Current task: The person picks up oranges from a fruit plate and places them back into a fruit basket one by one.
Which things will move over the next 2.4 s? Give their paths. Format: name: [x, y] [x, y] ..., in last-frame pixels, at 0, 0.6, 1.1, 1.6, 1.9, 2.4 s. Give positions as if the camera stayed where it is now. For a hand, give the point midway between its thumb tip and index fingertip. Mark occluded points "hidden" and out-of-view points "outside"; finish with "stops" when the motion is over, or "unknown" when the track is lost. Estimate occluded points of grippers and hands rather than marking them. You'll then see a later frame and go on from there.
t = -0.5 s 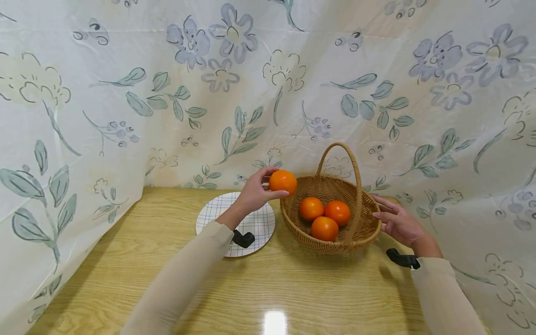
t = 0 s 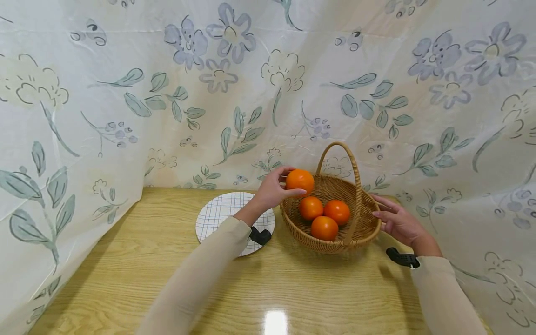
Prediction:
orange: [300, 182] [318, 178] [320, 180] [322, 183] [322, 188] [322, 188]
left hand: [302, 180] [321, 175] [324, 177] [325, 180] [326, 186] [326, 187]

